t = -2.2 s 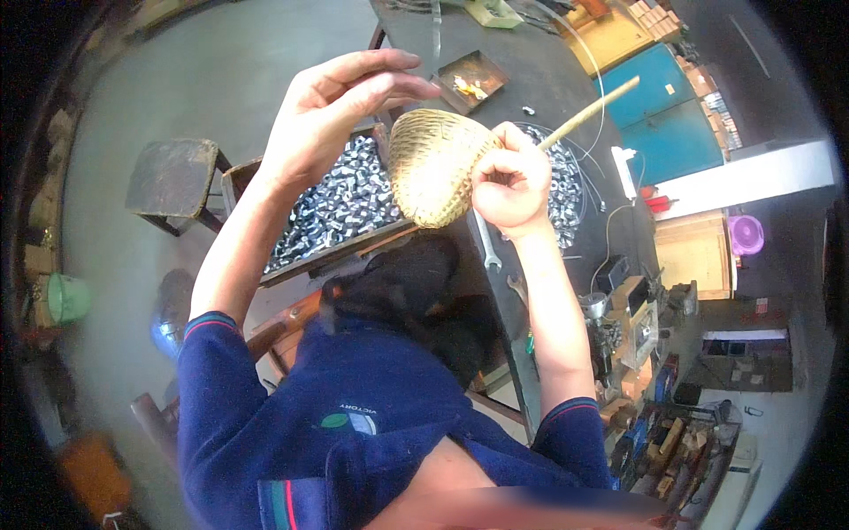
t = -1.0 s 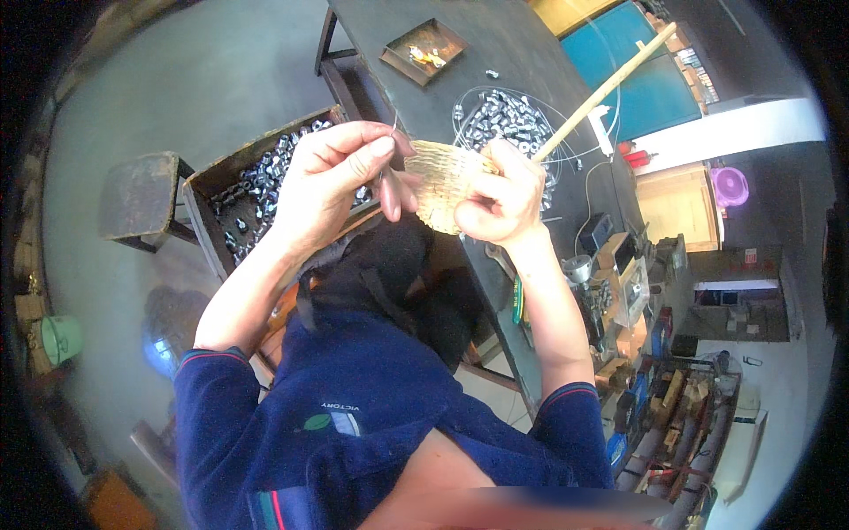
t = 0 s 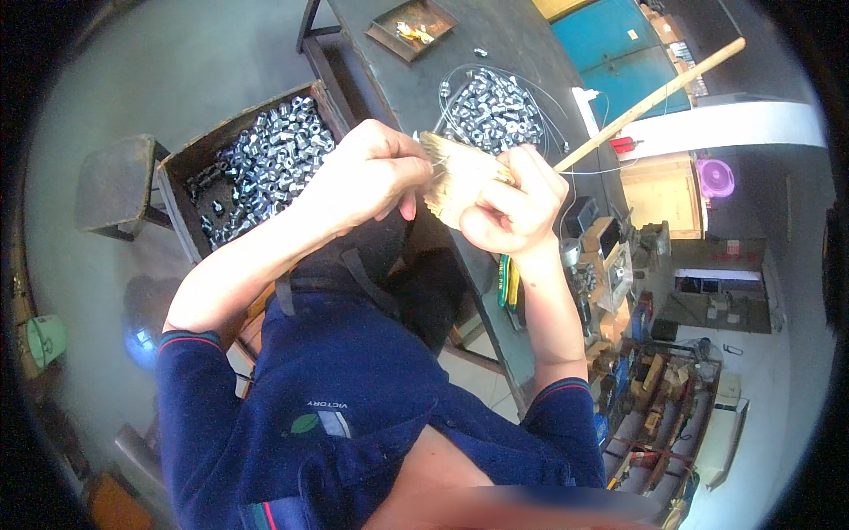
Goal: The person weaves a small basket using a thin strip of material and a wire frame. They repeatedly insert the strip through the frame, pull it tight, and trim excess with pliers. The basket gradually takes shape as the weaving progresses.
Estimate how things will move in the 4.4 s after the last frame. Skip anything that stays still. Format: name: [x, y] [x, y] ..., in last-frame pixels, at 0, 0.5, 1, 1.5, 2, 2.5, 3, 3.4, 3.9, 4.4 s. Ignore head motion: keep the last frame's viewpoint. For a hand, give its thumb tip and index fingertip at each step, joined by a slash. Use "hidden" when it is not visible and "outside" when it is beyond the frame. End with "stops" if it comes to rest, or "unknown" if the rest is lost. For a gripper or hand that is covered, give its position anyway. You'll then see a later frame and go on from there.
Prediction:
woven bamboo basket with long handle: [460, 179] [460, 181] [471, 176] [461, 171] [455, 194] [477, 168] [457, 165] [459, 154] [467, 171] [478, 187]
long thin metal wire: [597, 172] [595, 178] [601, 177] [626, 168] [629, 145] [620, 189] [635, 143] [639, 143] [635, 156] [596, 193]
left hand: [428, 169]/[427, 193] [434, 170]/[427, 193] [447, 173]/[436, 190] [435, 170]/[419, 185] [435, 177]/[430, 178] [451, 153]/[451, 144] [439, 158]/[439, 152] [442, 145]/[441, 144] [442, 173]/[427, 186] [434, 200]/[424, 203]
right hand: [471, 201]/[487, 197] [471, 204]/[485, 200] [479, 205]/[485, 190] [466, 207]/[483, 202] [459, 210]/[478, 207] [483, 191]/[497, 193] [451, 190]/[464, 187] [456, 182]/[468, 180] [467, 198]/[484, 197] [443, 226]/[461, 222]

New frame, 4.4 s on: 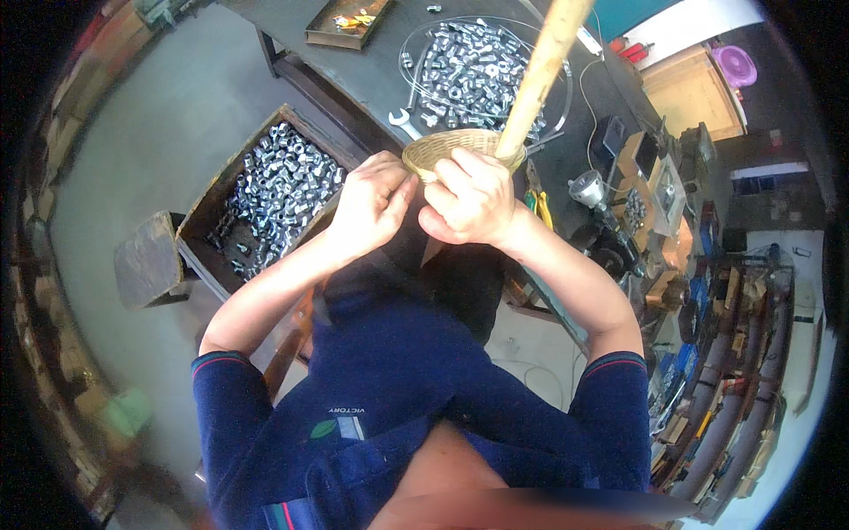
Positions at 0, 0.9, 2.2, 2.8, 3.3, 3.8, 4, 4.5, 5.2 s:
woven bamboo basket with long handle: [454, 151] [441, 172] [443, 270] [442, 262] stops
long thin metal wire: [590, 113] [569, 147] [378, 146] [374, 163] [365, 185] [378, 214] [391, 233] [385, 225] [391, 222]
left hand: [413, 181]/[405, 187] [426, 234]/[419, 214] [439, 280]/[445, 282] [445, 287]/[447, 285] [449, 290]/[453, 294] [456, 289]/[462, 287] stops
right hand: [429, 205]/[445, 196] [460, 238]/[470, 229] [462, 307]/[461, 304] [452, 304]/[460, 299] [458, 317]/[464, 309] [468, 316]/[480, 303] [475, 312]/[488, 299] [471, 306]/[484, 301] [472, 303]/[481, 294]

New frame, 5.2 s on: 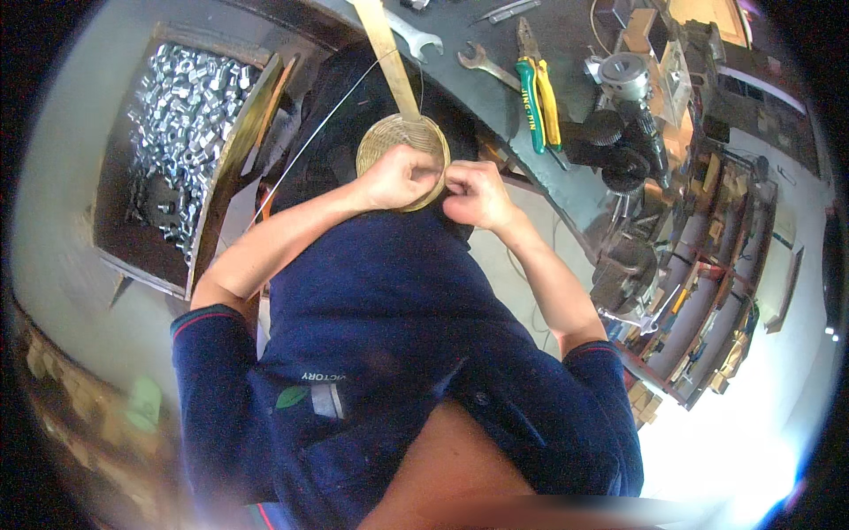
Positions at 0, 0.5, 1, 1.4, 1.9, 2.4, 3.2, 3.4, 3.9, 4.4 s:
woven bamboo basket with long handle: [403, 152] [404, 148] [403, 147] [405, 149] [412, 172] [429, 131] [436, 72] [427, 93] stops
long thin metal wire: [332, 114] [334, 105] [332, 96] [323, 83] [301, 56] [384, 53] [385, 1] [369, 38] [381, 41] [377, 39]
green and yellow pliers: [536, 87] [532, 65] [541, 180] [533, 181] [529, 209] [507, 204] [487, 187] [459, 186] [447, 176] [457, 175]
left hand: [432, 179]/[442, 175] [433, 174]/[436, 166] [428, 175]/[430, 167] [428, 167]/[432, 158] [430, 155]/[445, 149] [377, 79]/[427, 18] [388, 46]/outside [381, 68]/[362, 17] [380, 72]/[356, 19] [370, 73]/[354, 20]
right hand: [454, 201]/[465, 190] [504, 101]/[510, 93] [527, 213]/[507, 195] [557, 247]/[520, 212] [549, 251]/[524, 181] [541, 221]/[494, 174] [514, 182]/[417, 151] [478, 174]/[391, 157] [483, 155]/[380, 153] [481, 167]/[376, 152]

